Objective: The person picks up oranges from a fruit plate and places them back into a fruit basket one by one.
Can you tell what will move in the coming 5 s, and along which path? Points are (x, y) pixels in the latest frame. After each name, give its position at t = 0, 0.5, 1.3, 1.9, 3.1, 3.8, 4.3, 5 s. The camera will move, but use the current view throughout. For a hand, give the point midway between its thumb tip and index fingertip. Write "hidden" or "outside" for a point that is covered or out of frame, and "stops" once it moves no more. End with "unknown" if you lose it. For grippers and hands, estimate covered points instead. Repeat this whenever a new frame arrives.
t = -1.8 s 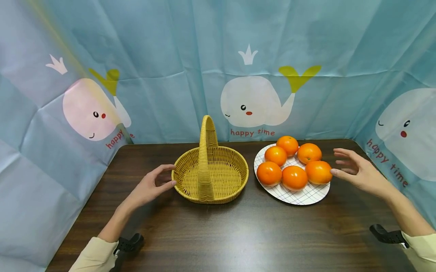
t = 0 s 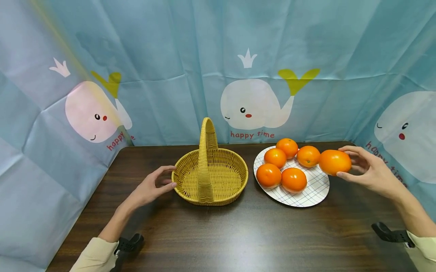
orange: (335, 162) (323, 154) (283, 150) (258, 159) (232, 172) (225, 185) (197, 189) (197, 189)
right hand: (337, 164) (327, 155) (286, 151) (259, 159) (231, 172) (233, 177) (255, 164) (291, 161)

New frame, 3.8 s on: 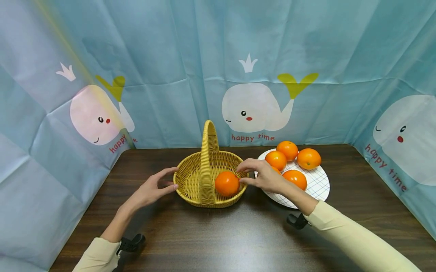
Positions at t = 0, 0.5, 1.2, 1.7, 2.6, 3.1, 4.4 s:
orange: (227, 184) (197, 188) stops
orange: (295, 181) (295, 181) (295, 181) (295, 181) (295, 181) (295, 182) (303, 162)
right hand: (234, 178) (255, 166) (291, 163) (306, 169) (295, 182) (295, 183) (303, 165)

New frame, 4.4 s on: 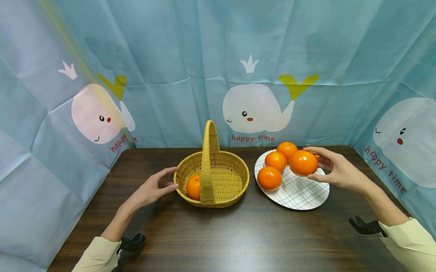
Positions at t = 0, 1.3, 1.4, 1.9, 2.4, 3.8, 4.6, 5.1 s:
orange: (303, 163) (275, 160) (272, 160) (259, 161) (247, 165) (234, 174) (221, 182) (221, 182)
right hand: (303, 165) (275, 162) (273, 162) (259, 162) (246, 166) (232, 175) (246, 168) (267, 164)

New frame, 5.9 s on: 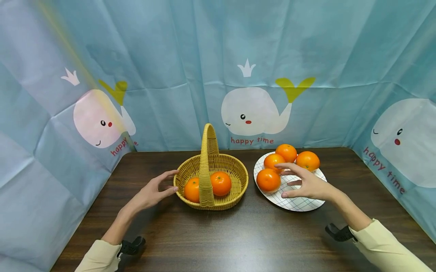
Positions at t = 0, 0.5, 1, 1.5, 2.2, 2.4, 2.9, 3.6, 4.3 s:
orange: (268, 181) (268, 181) (268, 181) (268, 180) (269, 179) (269, 179) (269, 172) (259, 163) (245, 160)
right hand: (276, 181) (271, 183) (266, 182) (266, 183) (268, 182) (268, 181) (268, 174) (259, 165) (245, 161)

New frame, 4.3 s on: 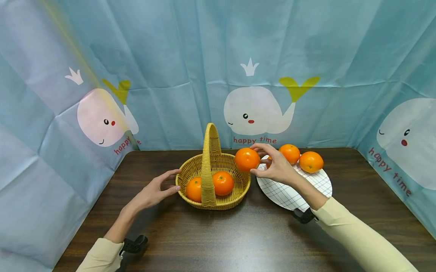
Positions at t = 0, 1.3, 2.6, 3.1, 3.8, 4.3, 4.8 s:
orange: (247, 160) (236, 163) (200, 169) stops
right hand: (247, 161) (234, 163) (272, 159) (283, 165) (276, 166) stops

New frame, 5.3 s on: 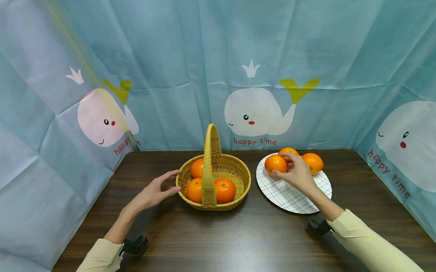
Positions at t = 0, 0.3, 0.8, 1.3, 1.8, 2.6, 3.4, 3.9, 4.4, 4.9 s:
orange: (276, 166) (275, 163) (272, 159) (265, 158) (251, 157) (236, 164) (232, 168) (224, 171) stops
right hand: (274, 165) (274, 162) (271, 158) (264, 157) (250, 156) (234, 163) (229, 168) (243, 165) (261, 160) (281, 154)

